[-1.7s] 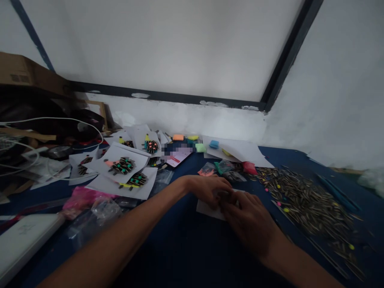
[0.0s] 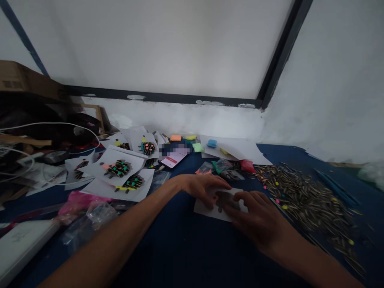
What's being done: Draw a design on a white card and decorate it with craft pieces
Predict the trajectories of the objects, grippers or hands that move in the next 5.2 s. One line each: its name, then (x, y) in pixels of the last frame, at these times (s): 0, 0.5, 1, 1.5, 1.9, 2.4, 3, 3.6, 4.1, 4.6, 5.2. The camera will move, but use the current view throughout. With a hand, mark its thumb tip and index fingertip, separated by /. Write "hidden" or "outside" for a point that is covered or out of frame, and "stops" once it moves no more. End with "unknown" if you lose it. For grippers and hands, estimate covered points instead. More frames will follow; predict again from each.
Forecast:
white card with gray clay hedgehog: (220, 206) (221, 206) (220, 206) (221, 205) (227, 207) stops
left hand: (213, 210)/(233, 190) (213, 209)/(233, 189) (213, 210)/(233, 190) (215, 200)/(233, 186) (217, 185)/(225, 185) (218, 186)/(221, 189) stops
right hand: (237, 214)/(224, 208) (240, 211)/(228, 207) (240, 210)/(229, 201) (239, 208)/(227, 197) (240, 207)/(229, 200) (241, 204)/(230, 198) (245, 201)/(235, 194) (236, 201)/(225, 198) (235, 204)/(224, 198) (239, 208)/(226, 202) (233, 219)/(221, 208)

